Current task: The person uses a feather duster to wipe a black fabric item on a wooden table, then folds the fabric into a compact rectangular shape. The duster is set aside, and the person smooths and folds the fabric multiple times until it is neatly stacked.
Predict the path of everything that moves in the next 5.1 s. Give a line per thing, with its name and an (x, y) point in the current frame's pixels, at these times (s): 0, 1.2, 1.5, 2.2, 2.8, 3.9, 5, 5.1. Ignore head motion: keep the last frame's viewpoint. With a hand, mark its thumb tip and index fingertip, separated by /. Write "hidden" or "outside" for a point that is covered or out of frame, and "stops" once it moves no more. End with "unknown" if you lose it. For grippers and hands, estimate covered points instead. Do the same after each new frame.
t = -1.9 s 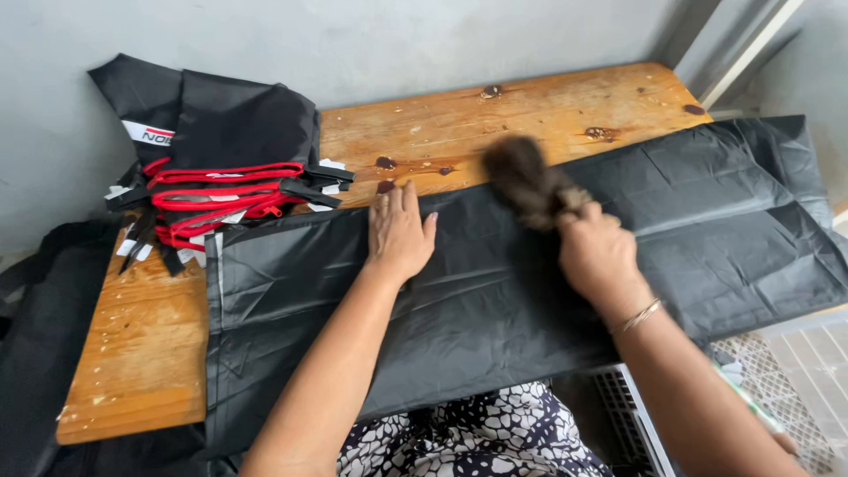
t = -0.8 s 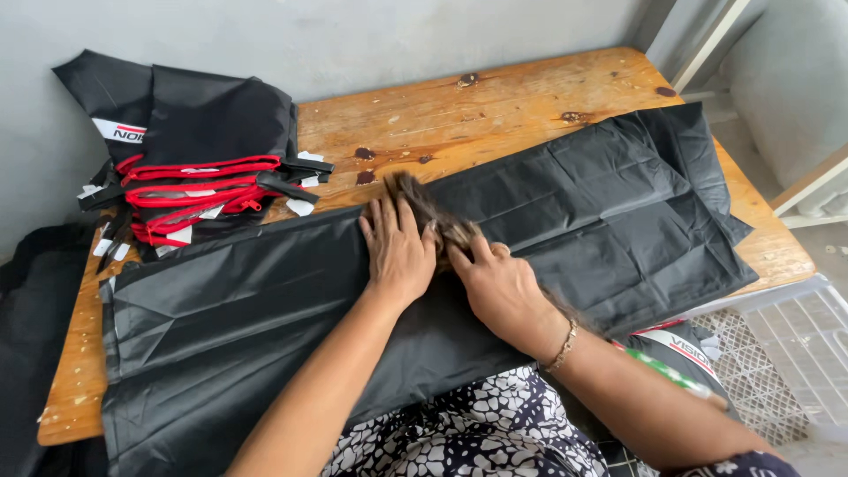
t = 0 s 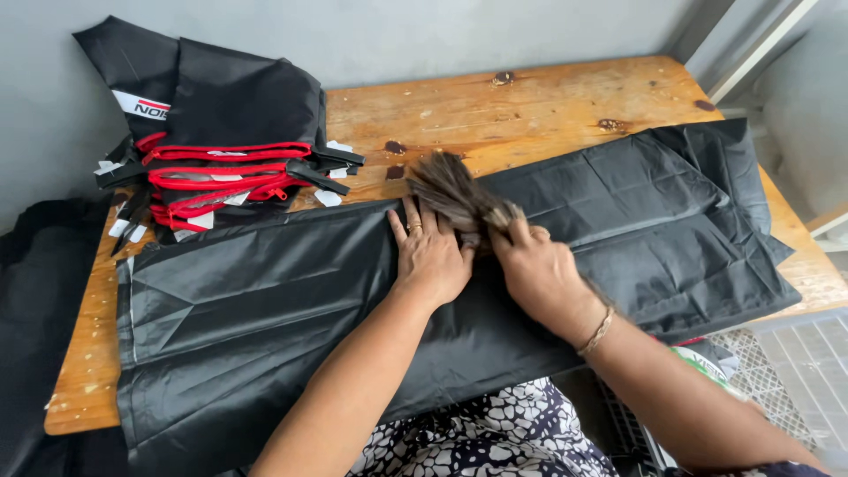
brown feather duster: (482, 212) (501, 221) (549, 186) (611, 182) (525, 226) (494, 239) (494, 216) (566, 179)
long black fabric cover: (457, 298) (459, 292) (471, 293) (469, 295) (468, 291) (462, 293) (464, 291) (466, 281)
left hand: (473, 246)/(441, 208) (468, 211)/(423, 182) (471, 215)/(425, 185) (476, 222)/(435, 191) (435, 230)/(405, 197) (420, 210)/(396, 202) (420, 206)/(397, 201) (417, 198)/(397, 199)
right hand: (507, 258)/(492, 231) (534, 253)/(517, 243) (574, 225)/(557, 209) (623, 226)/(609, 206) (554, 272)/(535, 243) (527, 269)/(517, 270) (522, 248)/(512, 239) (591, 223)/(570, 203)

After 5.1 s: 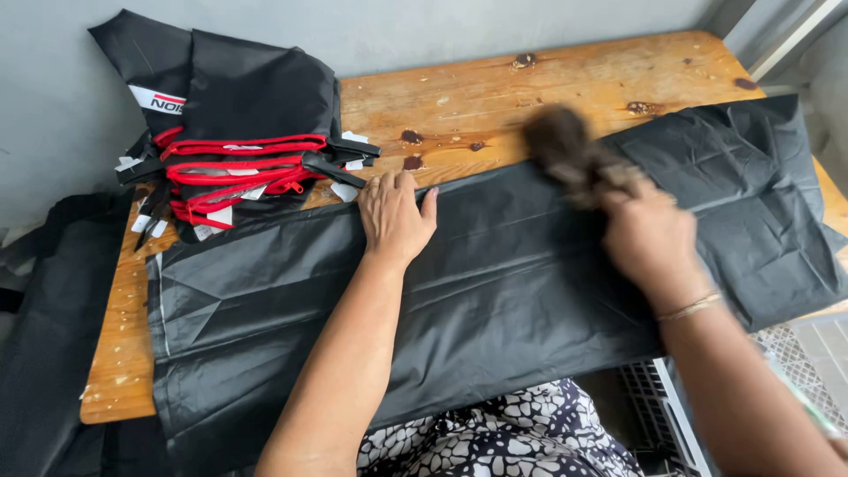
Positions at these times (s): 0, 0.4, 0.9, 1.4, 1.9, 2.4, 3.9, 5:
brown feather duster: (591, 170) (492, 233) (513, 236) (548, 218) (575, 203) (542, 214) (439, 286) (455, 255)
long black fabric cover: (484, 276) (481, 286) (483, 286) (505, 273) (503, 273) (497, 278) (505, 259) (509, 249)
left hand: (433, 191)/(412, 192) (426, 204)/(411, 190) (432, 196)/(415, 191) (458, 164)/(435, 162) (427, 242)/(407, 211) (388, 226)/(377, 195) (393, 229)/(377, 194) (451, 265)/(402, 200)
right hand: (617, 217)/(595, 195) (522, 278)/(504, 261) (544, 273)/(530, 271) (579, 263)/(557, 245) (598, 245)/(585, 219) (566, 244)/(557, 228) (464, 315)/(453, 306) (474, 289)/(458, 273)

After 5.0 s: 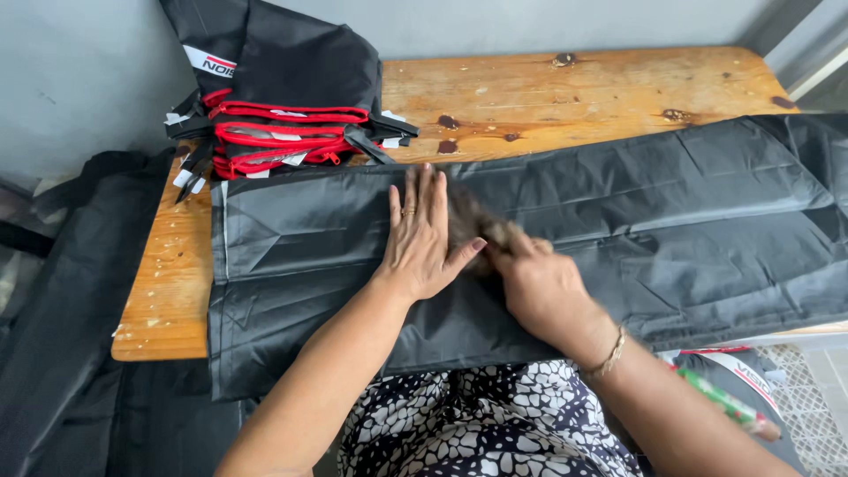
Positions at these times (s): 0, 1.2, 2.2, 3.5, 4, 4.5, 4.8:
brown feather duster: (488, 236) (570, 203) (484, 241) (546, 215) (483, 261) (627, 199) (495, 253)
long black fabric cover: (543, 232) (536, 255) (544, 234) (531, 259) (543, 243) (539, 252) (545, 241)
left hand: (484, 243)/(442, 176) (483, 239)/(443, 178) (482, 235)/(448, 175) (479, 236)/(443, 175) (479, 235)/(444, 173) (486, 248)/(465, 197) (483, 244)/(454, 185)
right hand: (504, 269)/(488, 253) (587, 238)/(581, 223) (497, 281)/(478, 262) (565, 251)/(549, 233) (488, 306)/(479, 280) (636, 240)/(622, 206) (508, 295)/(496, 267)

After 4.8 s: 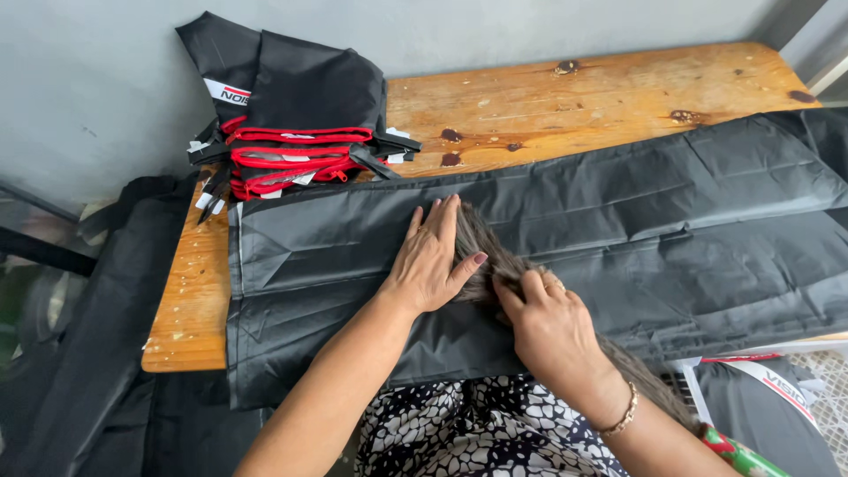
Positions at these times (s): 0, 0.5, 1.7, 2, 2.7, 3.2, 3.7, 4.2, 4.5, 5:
brown feather duster: (497, 265) (588, 221) (668, 188) (666, 191) (630, 244) (599, 236) (579, 227) (589, 175) (579, 170) (553, 183)
long black fabric cover: (546, 252) (535, 266) (542, 266) (546, 265) (538, 287) (506, 286) (497, 298) (488, 286) (490, 286) (495, 280)
left hand: (483, 256)/(455, 199) (486, 259)/(452, 192) (494, 286)/(462, 216) (494, 222)/(471, 196) (506, 193)/(476, 200) (462, 209)/(438, 214) (550, 236)/(517, 191) (556, 248)/(524, 199) (554, 245)/(526, 199) (559, 242)/(537, 210)
right hand: (511, 307)/(499, 279) (608, 262)/(591, 242) (669, 229)/(662, 200) (657, 236)/(657, 205) (643, 295)/(625, 265) (634, 282)/(604, 256) (596, 271)/(576, 241) (612, 213)/(595, 197) (599, 198)/(591, 195) (575, 218)/(562, 209)

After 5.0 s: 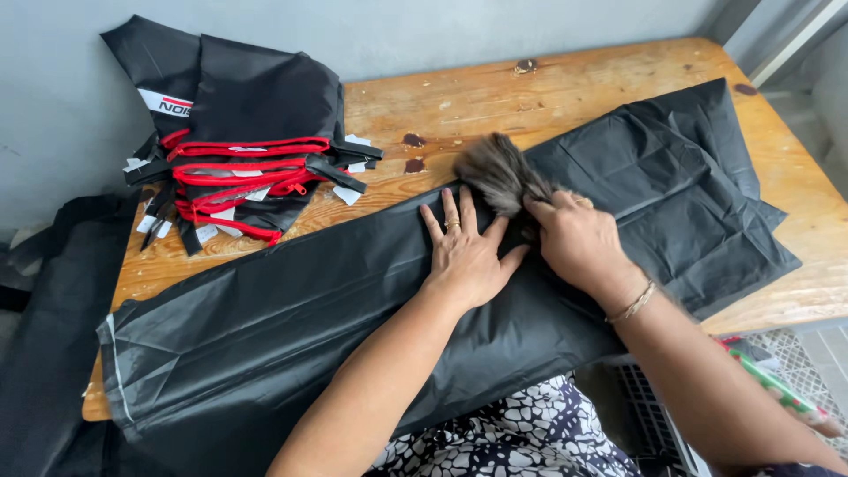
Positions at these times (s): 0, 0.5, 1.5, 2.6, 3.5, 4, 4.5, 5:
brown feather duster: (519, 186) (534, 174) (624, 134) (650, 151) (538, 218) (678, 183) (616, 198) (491, 257)
long black fabric cover: (466, 289) (463, 290) (471, 287) (472, 284) (477, 292) (511, 280) (523, 271) (519, 262)
left hand: (528, 248)/(505, 214) (528, 249)/(511, 206) (528, 245)/(511, 201) (531, 247)/(513, 205) (528, 251)/(494, 195) (469, 205)/(441, 188) (460, 200)/(444, 186) (405, 231)/(393, 221)
right hand: (542, 221)/(530, 212) (565, 202)/(547, 191) (648, 166)/(630, 147) (667, 185)/(657, 171) (560, 256)/(546, 231) (677, 219)/(676, 203) (629, 230)/(623, 214) (519, 284)/(516, 285)

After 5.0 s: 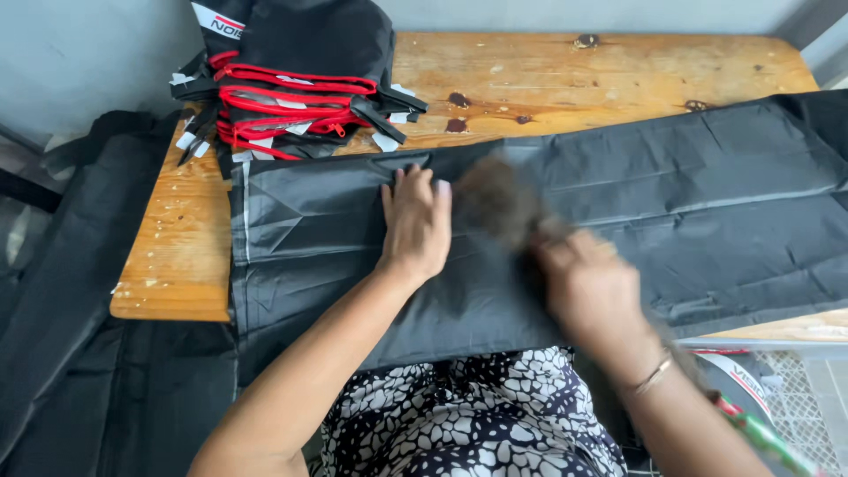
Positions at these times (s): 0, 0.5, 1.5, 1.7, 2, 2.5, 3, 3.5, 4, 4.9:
brown feather duster: (523, 223) (523, 215) (485, 235) (699, 188) (510, 224) (705, 174) (543, 216) (467, 273) (670, 183) (589, 193)
long black fabric cover: (550, 232) (538, 240) (546, 226) (542, 236) (557, 222) (545, 233) (541, 250) (550, 233) (554, 237) (550, 247)
left hand: (442, 181)/(429, 172) (405, 177)/(424, 163) (422, 182)/(428, 168) (471, 208)/(449, 185) (458, 195)/(431, 169) (459, 200)/(434, 168) (454, 199)/(429, 166) (449, 190)/(431, 168) (461, 255)/(444, 214) (433, 198)/(419, 152)
right hand: (547, 253)/(543, 254) (552, 249)/(544, 240) (506, 262)/(505, 262) (704, 234)/(703, 229) (530, 260)/(532, 260) (709, 211)/(703, 190) (574, 259)/(570, 255) (478, 307)/(467, 300) (675, 215)/(670, 197) (607, 228)/(591, 199)

